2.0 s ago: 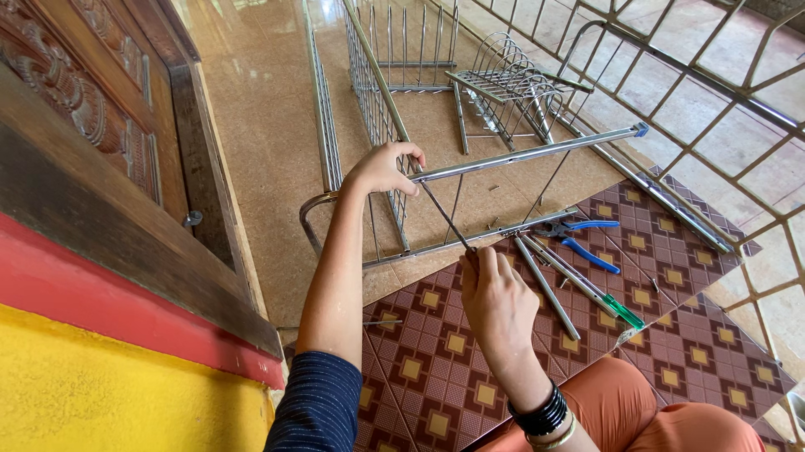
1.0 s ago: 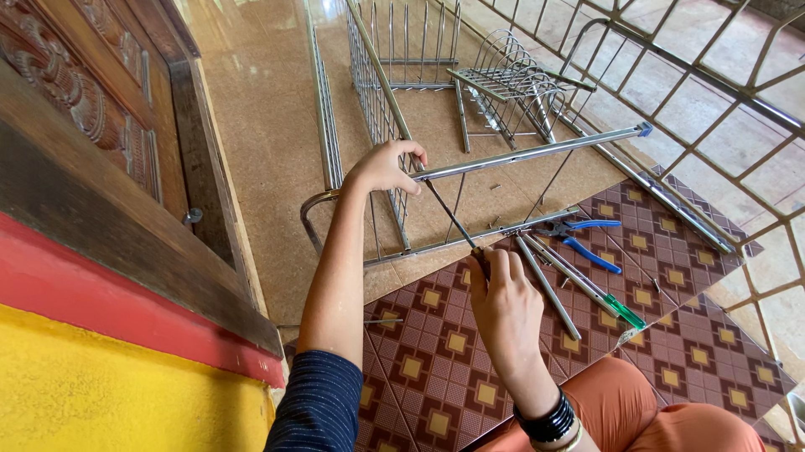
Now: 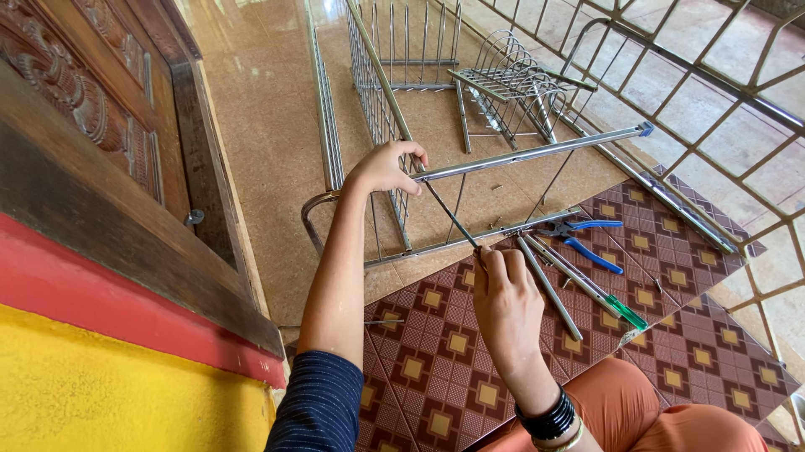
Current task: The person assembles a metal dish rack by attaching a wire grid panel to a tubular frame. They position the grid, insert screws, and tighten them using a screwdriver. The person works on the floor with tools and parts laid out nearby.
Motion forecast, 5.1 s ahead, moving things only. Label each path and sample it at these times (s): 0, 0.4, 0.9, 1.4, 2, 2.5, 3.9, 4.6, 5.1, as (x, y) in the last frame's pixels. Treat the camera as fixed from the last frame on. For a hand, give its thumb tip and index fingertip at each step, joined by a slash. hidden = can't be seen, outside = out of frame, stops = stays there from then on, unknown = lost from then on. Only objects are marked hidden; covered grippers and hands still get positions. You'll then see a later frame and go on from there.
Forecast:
right hand: (480, 261)/(488, 262) (468, 261)/(483, 267) (469, 267)/(485, 268) (477, 271)/(492, 267) (466, 266)/(484, 271) (468, 271)/(491, 266) (471, 258)/(465, 284) (467, 259)/(471, 286) (474, 263)/(482, 274)

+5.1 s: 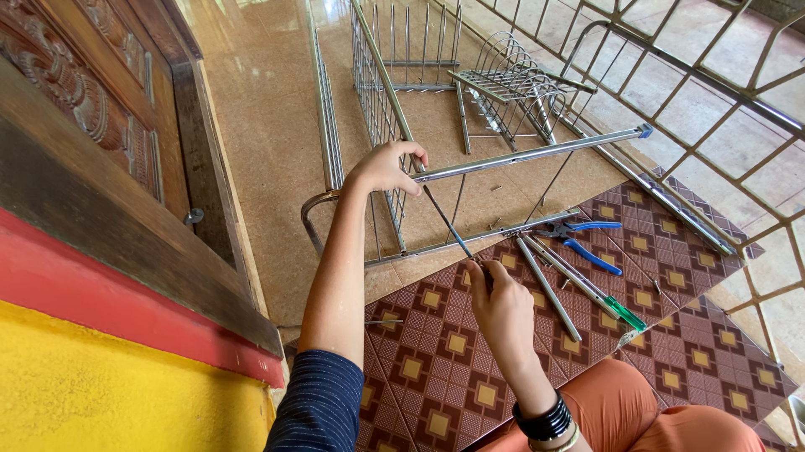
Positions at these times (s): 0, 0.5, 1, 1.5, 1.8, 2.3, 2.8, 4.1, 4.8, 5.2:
chrome dish rack frame with wire shelves: (436, 173) (438, 173) (438, 172) (439, 172) (439, 173) (431, 169) (420, 171) (403, 152) (388, 149) (398, 152)
brown-handled screwdriver: (464, 249) (466, 249) (466, 247) (459, 250) (457, 252) (481, 286) (496, 281) (497, 278) (499, 276) (500, 270)
left hand: (414, 196)/(423, 169) (415, 196)/(424, 168) (415, 194)/(424, 167) (416, 194)/(425, 169) (417, 194)/(427, 170) (407, 188)/(418, 151) (403, 250)/(403, 239) (406, 241)/(405, 232) (396, 246)/(405, 223) (398, 247)/(409, 222)
right hand: (475, 265)/(482, 275) (471, 263)/(479, 276) (473, 262)/(477, 279) (478, 265)/(459, 281) (476, 263)/(463, 272) (482, 299)/(497, 301) (498, 293)/(511, 289) (499, 288)/(511, 283) (499, 285)/(512, 280) (494, 277)/(515, 269)

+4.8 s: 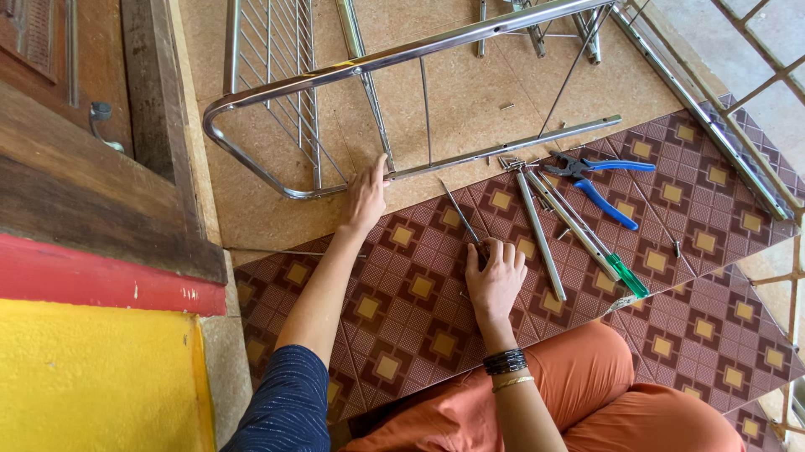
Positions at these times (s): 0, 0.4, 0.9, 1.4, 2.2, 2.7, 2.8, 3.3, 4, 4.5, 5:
chrome dish rack frame with wire shelves: (367, 64) (378, 68) (378, 71) (281, 81) (308, 80) (310, 77) (320, 79) (376, 78) (398, 74) (400, 76) (419, 69)
short steel tube: (541, 236) (541, 236) (541, 236) (541, 236) (539, 226) (442, 224) (424, 219) (404, 213) (408, 202) stops
right hand: (472, 247)/(488, 242) (465, 238)/(492, 231) (475, 176)/(481, 157) (476, 170)/(473, 160) (532, 216)/(545, 221) (427, 212)/(443, 219) (411, 206)/(427, 209) (396, 215)/(416, 205) (398, 206)/(413, 206) (433, 204)/(430, 203) (435, 202)/(433, 202)

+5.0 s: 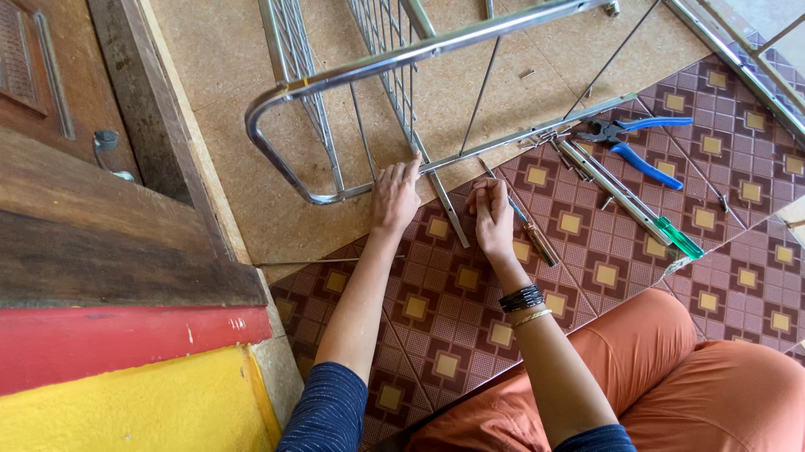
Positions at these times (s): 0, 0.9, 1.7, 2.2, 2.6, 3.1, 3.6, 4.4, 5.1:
chrome dish rack frame with wire shelves: (440, 45) (438, 55) (446, 53) (440, 58) (449, 64) (434, 80) (434, 86) (439, 91) (442, 88)
small metal screw: (481, 183) (442, 182) (425, 175) (421, 172) (422, 180) hidden hidden (423, 173) (424, 169)
left hand: (401, 186)/(414, 151) (414, 179)/(412, 152) (411, 183)/(416, 146) (410, 181)/(417, 150) (421, 186)/(416, 152) (420, 198)/(409, 170) (425, 184)/(411, 169) (439, 182)/(409, 161) (436, 172)/(416, 169)
right hand: (478, 188)/(475, 188) (449, 188)/(453, 181) (427, 178)/(433, 177) (424, 176)/(430, 172) (423, 176)/(433, 150) (425, 178)/(430, 153) (425, 175)/(429, 154) (411, 157)/(423, 151) (411, 157)/(425, 157)

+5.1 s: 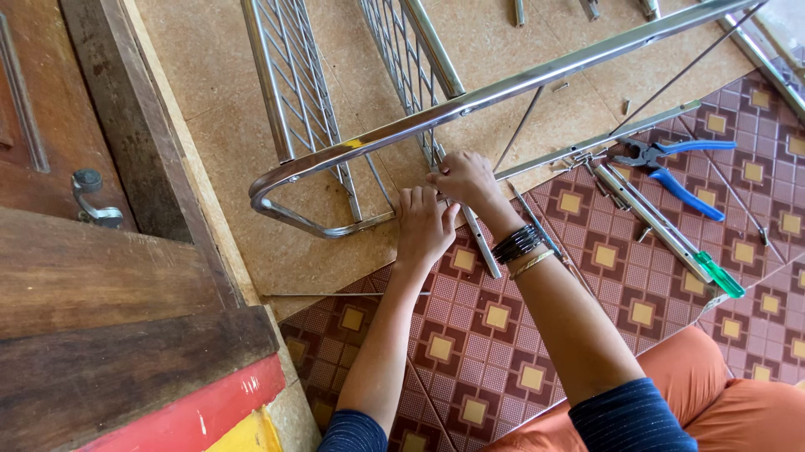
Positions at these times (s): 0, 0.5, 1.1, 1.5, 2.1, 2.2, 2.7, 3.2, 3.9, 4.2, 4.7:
chrome dish rack frame with wire shelves: (470, 102) (500, 91) (499, 95) (480, 111) (480, 107) (481, 107) (492, 101) (480, 108) (466, 101) (464, 97) (463, 104)
left hand: (459, 204)/(435, 197) (455, 208)/(435, 194) (457, 207)/(436, 190) (457, 209)/(437, 195) (462, 207)/(438, 191) (460, 207)/(438, 192) (460, 203)/(437, 192) (460, 205)/(436, 185) (447, 205)/(434, 173) (443, 206)/(437, 171) (434, 208)/(440, 173)
right hand: (427, 178)/(443, 177) (430, 176)/(445, 173) (429, 177)/(442, 171) (432, 180)/(443, 174) (436, 177)/(449, 179) (436, 177)/(449, 179) (434, 177)/(448, 177) (438, 180)/(448, 176) (444, 177)/(448, 174) (449, 218)/(460, 211) (447, 210)/(452, 205)

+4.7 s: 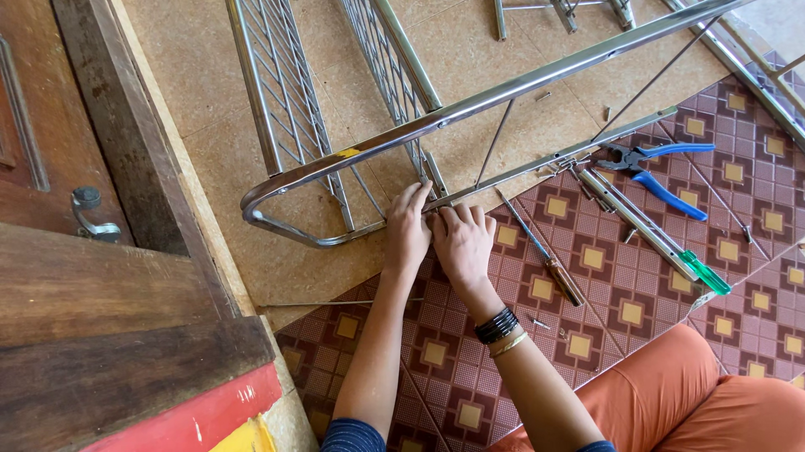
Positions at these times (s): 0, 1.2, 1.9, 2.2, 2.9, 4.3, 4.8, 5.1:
chrome dish rack frame with wire shelves: (447, 116) (441, 111) (410, 95) (413, 89) (419, 82) stops
brown-handled screwdriver: (545, 254) (545, 254) (474, 284) (471, 286) (473, 290) (465, 285) stops
left hand: (424, 215)/(428, 182) (422, 209)/(422, 200) (435, 224)/(430, 220) (437, 218)/(429, 216) (419, 213)/(420, 205) (428, 210)/(407, 135) stops
right hand: (436, 217)/(441, 212) (530, 254)/(556, 239) (481, 302)/(484, 296) (476, 304)/(483, 297) (474, 304)/(481, 298) (472, 294)/(467, 292) (482, 295)/(468, 292) (479, 295)/(462, 295)

